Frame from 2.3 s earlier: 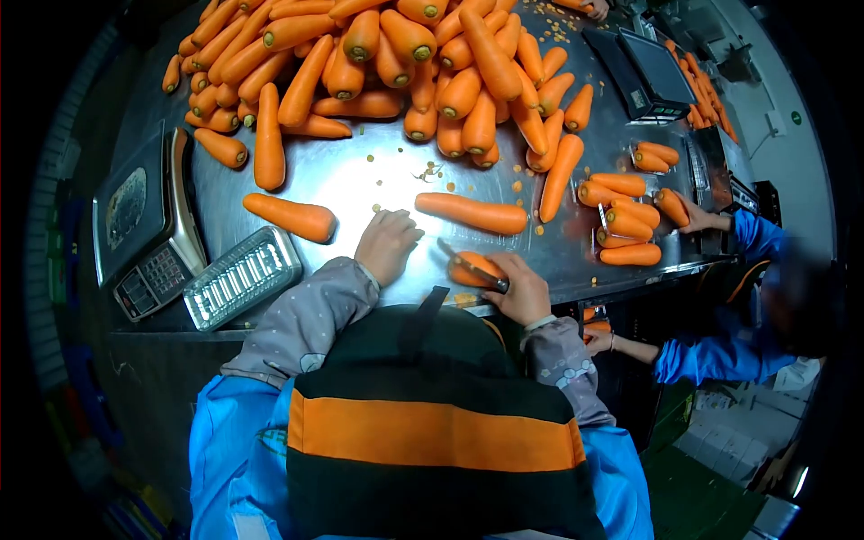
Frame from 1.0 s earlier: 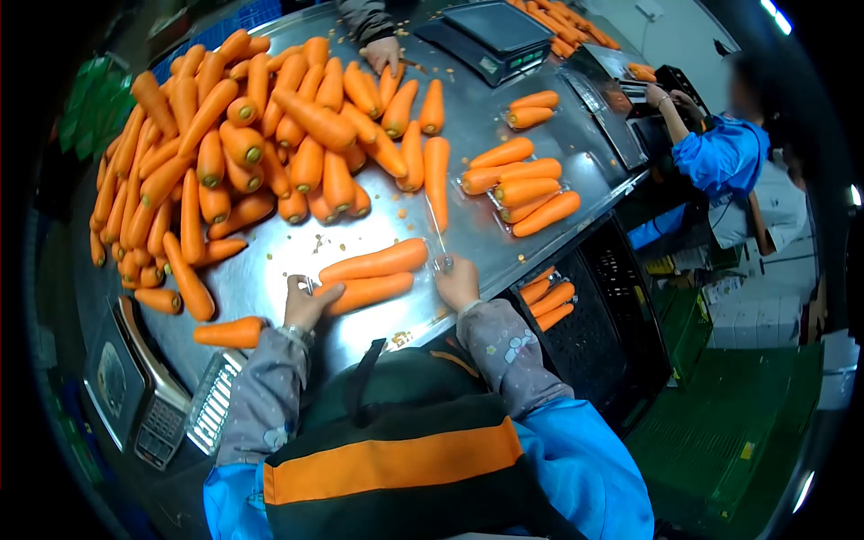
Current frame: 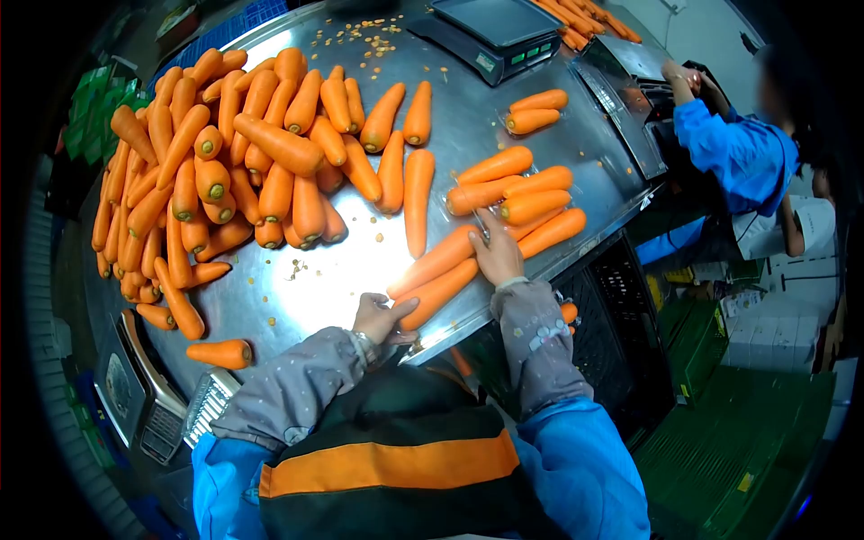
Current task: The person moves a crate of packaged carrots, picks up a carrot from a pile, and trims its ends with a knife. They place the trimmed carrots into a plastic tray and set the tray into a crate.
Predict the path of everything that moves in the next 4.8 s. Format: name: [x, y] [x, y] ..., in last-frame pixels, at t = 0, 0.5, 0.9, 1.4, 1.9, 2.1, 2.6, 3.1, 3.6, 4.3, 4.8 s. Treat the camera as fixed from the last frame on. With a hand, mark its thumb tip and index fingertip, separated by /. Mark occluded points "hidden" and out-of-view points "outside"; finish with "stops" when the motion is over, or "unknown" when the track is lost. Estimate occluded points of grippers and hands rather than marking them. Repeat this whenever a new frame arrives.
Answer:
curved knife with wooden handle: [482, 227] [538, 281] [536, 306] [498, 323] [443, 357] [407, 337] [289, 360] [290, 367] [278, 378] [208, 353] [300, 356]
orange carrot: [440, 293] [487, 257] [523, 225] stops
orange carrot: [436, 261] [485, 228] [521, 198] stops
clear plastic tray: [439, 277] [486, 243] [522, 212] stops
long thick carrot: [417, 198] [417, 198] [417, 198] [417, 195] [376, 270] [267, 334] [127, 409] [130, 415] [132, 406] [221, 431] [240, 393]
clear tray of two short carrots: [536, 194] [576, 163] stops
left hand: [414, 302]/[384, 300] [468, 261]/[436, 259] [514, 226]/[475, 222] [425, 244]/[402, 236] [375, 309]/[370, 319] [283, 395]/[289, 375] [141, 408]/[153, 413] [166, 470]/[182, 452] [128, 416]/[144, 397] [224, 460]/[214, 432] [203, 372]/[217, 369]
right hand: [472, 236]/[480, 214] [525, 294]/[525, 281] [522, 320]/[522, 310] [485, 340]/[482, 329] [430, 362]/[428, 352] [390, 359]/[391, 349] [295, 384]/[295, 377] [297, 390]/[300, 385] [289, 399]/[290, 394] [214, 384]/[215, 357] [289, 401]/[290, 379]

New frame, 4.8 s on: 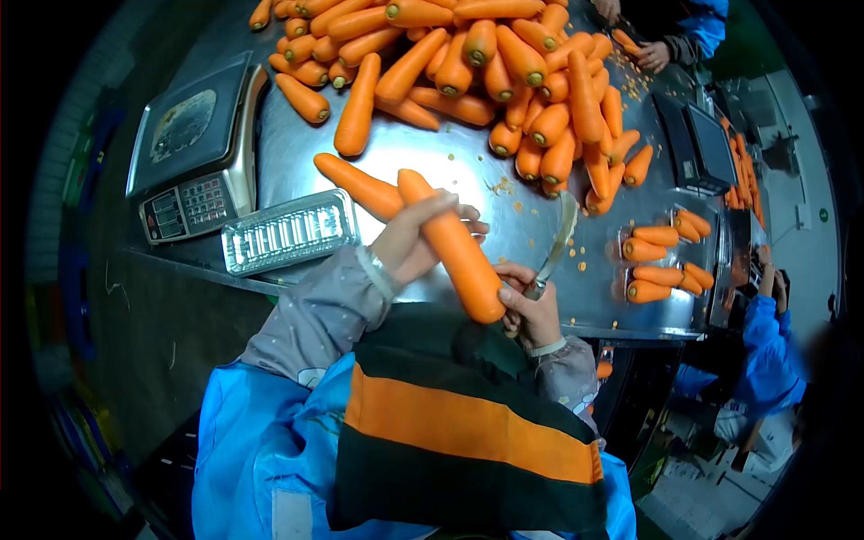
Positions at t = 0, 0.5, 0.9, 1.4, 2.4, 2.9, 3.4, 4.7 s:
curved knife with wooden handle: [551, 263] [520, 259] [532, 253] [532, 261] [522, 272] [502, 247] [470, 245] hidden
long thick carrot: [454, 247] [458, 243] [451, 241] [232, 311] hidden hidden [240, 385] [274, 372]
crumpled clear plastic bag: [244, 377] [244, 377] [244, 377] [244, 377] [244, 377] [244, 377] [244, 377] [265, 371]
left hand: [452, 195]/[459, 206] [459, 183]/[460, 193] [464, 206]/[460, 199] [224, 296]/[213, 289] [230, 251]/[228, 241] [223, 366]/[223, 365] [352, 457]/[350, 453] [287, 374]/[282, 380]
right hand: [501, 292]/[496, 272] [499, 295]/[485, 263] [504, 274]/[490, 256] [506, 274]/[502, 270] [498, 292]/[497, 286] [497, 272]/[499, 252] [475, 270]/[481, 244] [478, 302]/[480, 314]

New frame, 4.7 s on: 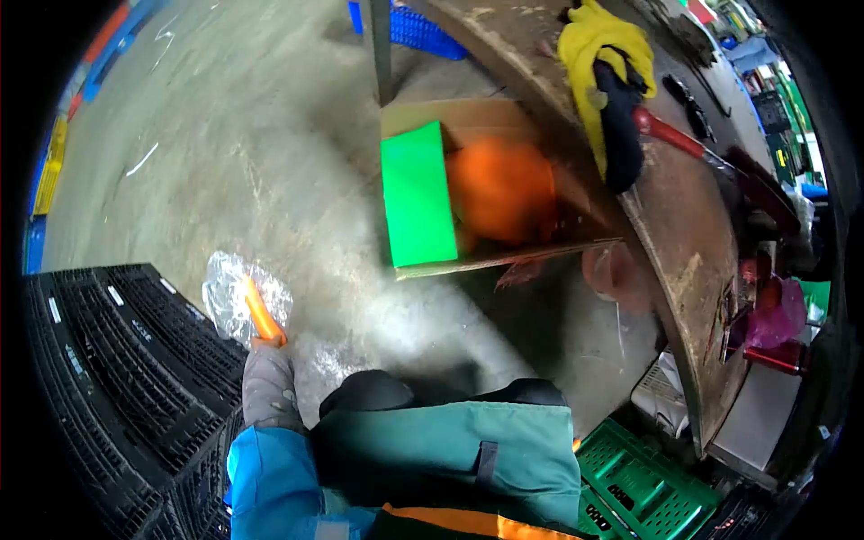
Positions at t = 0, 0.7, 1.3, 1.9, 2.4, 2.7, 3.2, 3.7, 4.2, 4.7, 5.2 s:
curved knife with wooden handle: hidden hidden hidden hidden [621, 414] [557, 399] [533, 366] [619, 502] hidden hidden hidden
long thick carrot: [263, 313] [467, 203] hidden hidden hidden hidden hidden hidden hidden hidden hidden
crumpled clear plastic bag: [247, 297] [440, 136] [439, 242] [439, 242] [439, 242] [439, 242] [439, 242] [439, 242] [439, 242] [439, 242] hidden
green cardboard box of carrots: [486, 186] [486, 186] [450, 184] [389, 189] [389, 189] [389, 189] [389, 189] [389, 189] [389, 189] [389, 189] hidden
tapered orange carrot: hidden [565, 458] [565, 458] [565, 458] [565, 458] [563, 452] [559, 437] [683, 527] hidden hidden hidden
left hand: [279, 327]/[262, 328] [471, 261]/[442, 210] [349, 194]/[348, 181] [586, 442]/[616, 415] [618, 429]/[607, 435] [554, 405]/[543, 415] [530, 376]/[521, 391] [619, 519]/[616, 527] unknown

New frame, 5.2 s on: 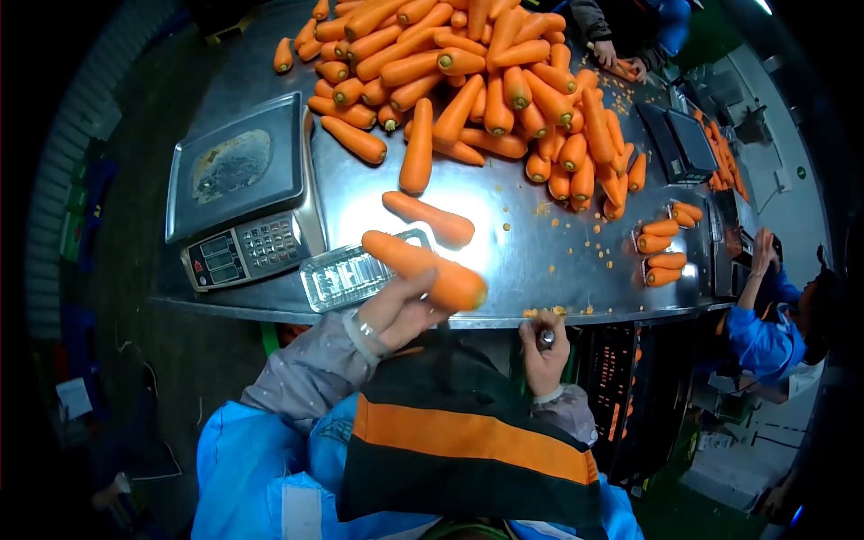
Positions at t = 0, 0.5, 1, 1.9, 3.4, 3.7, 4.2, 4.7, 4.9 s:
curved knife with wooden handle: [547, 333] [500, 258] [508, 261] [606, 269] [603, 275] [608, 289] [602, 295] [602, 286] [596, 288]
tapered orange carrot: [427, 270] [470, 250] [474, 259] [541, 265] [541, 272] [554, 278] [549, 280] [542, 285] [539, 283]
stack of clear plastic trays: [362, 270] [362, 270] [362, 270] [373, 263] [369, 269] [367, 268] [370, 268] [378, 265] [381, 263]
left hand: [428, 270]/[443, 263] [468, 232]/[483, 236] [473, 241]/[488, 251] [344, 304]/[346, 297] [326, 304]/[327, 302] [345, 308]/[343, 301] [347, 302]/[349, 298] [384, 301]/[382, 277] [368, 293]/[368, 291]
right hand: [523, 324]/[532, 323] [525, 277]/[518, 268] [529, 270]/[526, 264] [580, 274]/[570, 270] [582, 284]/[568, 288] [591, 292]/[578, 291] [588, 292]/[574, 292] [578, 295]/[570, 291] [575, 294]/[567, 290]

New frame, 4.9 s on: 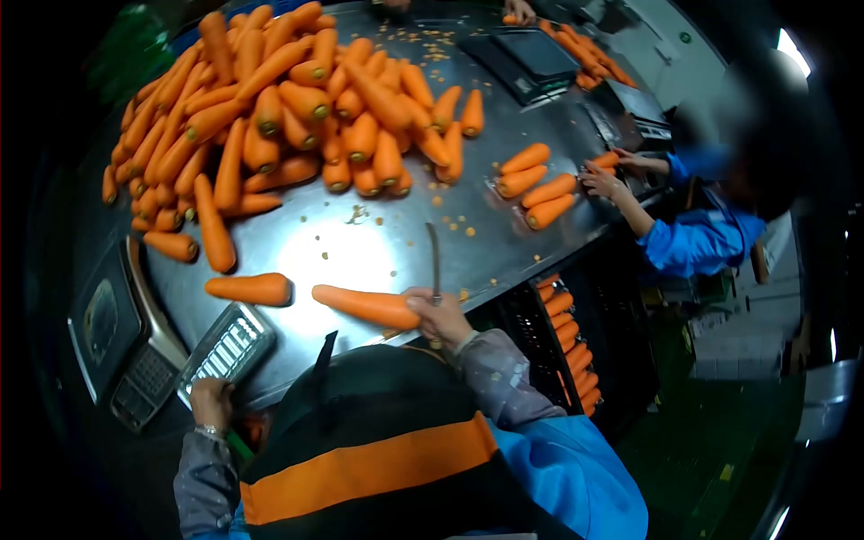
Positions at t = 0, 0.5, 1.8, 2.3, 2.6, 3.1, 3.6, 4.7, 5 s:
curved knife with wooden handle: [436, 281] [405, 293] [178, 412] [183, 393] [173, 392] [151, 389] [110, 302] [208, 169] [225, 154]
stack of clear plastic trays: [227, 354] [230, 353] [214, 369] [218, 365] [213, 370] [209, 371] [212, 353] stops
clear plastic tray: hidden hidden hidden hidden hidden hidden [199, 323] [263, 296] [270, 302]
left hand: [226, 388]/[225, 387] [220, 385]/[222, 385] [191, 415]/[193, 413] [197, 400]/[195, 395] [188, 403]/[177, 398] [178, 409]/[167, 407] [134, 319]/[127, 294] [241, 237]/[239, 199] [255, 234]/[252, 201]
right hand: [409, 302]/[404, 298] [389, 319]/[386, 304] [249, 351]/[251, 348] [255, 368]/[257, 364] [255, 366]/[256, 360] [254, 368]/[249, 361] [248, 337]/[247, 335] [277, 307]/[270, 309] [279, 285]/[272, 292]

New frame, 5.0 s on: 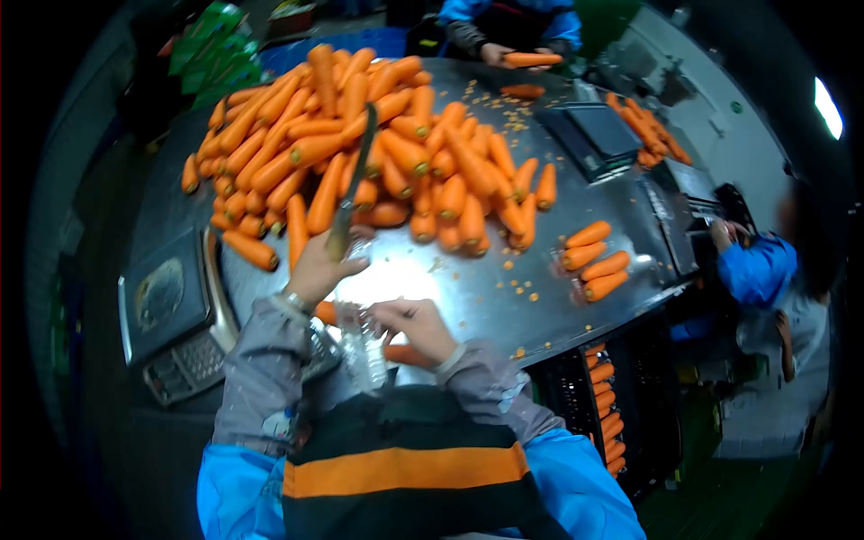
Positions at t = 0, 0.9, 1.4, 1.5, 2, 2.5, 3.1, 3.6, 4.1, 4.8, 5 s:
curved knife with wooden handle: [352, 189] [363, 185] [374, 183] [367, 184] [328, 211] [463, 282] [537, 327] [496, 314] [420, 346] [473, 320] [531, 311]
clear plastic tray: [360, 324] [366, 320] [369, 313] [381, 308] [471, 258] [531, 306] stops
clear plastic tray: hidden [361, 318] [363, 311] [374, 305] [369, 278] [391, 275] stops
long orange carrot: hidden hidden hidden hidden hidden hidden [439, 214] [399, 312] [389, 355] [418, 298] [484, 301]
left hand: [369, 264]/[367, 235] [372, 269]/[372, 240] [376, 267]/[368, 228] [379, 262]/[367, 226] [337, 267]/[333, 241] [470, 317]/[458, 309] [462, 210]/[436, 207] [417, 361]/[413, 330] [380, 377]/[375, 357] [441, 344]/[430, 310] [469, 331]/[472, 311]
right hand: [380, 311]/[369, 316] [379, 283]/[369, 285] [383, 274]/[380, 274] [392, 272]/[390, 269] [488, 238]/[490, 236] [482, 300]/[468, 289] [522, 342]/[520, 338] [496, 321]/[489, 312] [452, 337]/[441, 332] [442, 349]/[444, 306] [488, 345]/[497, 309]

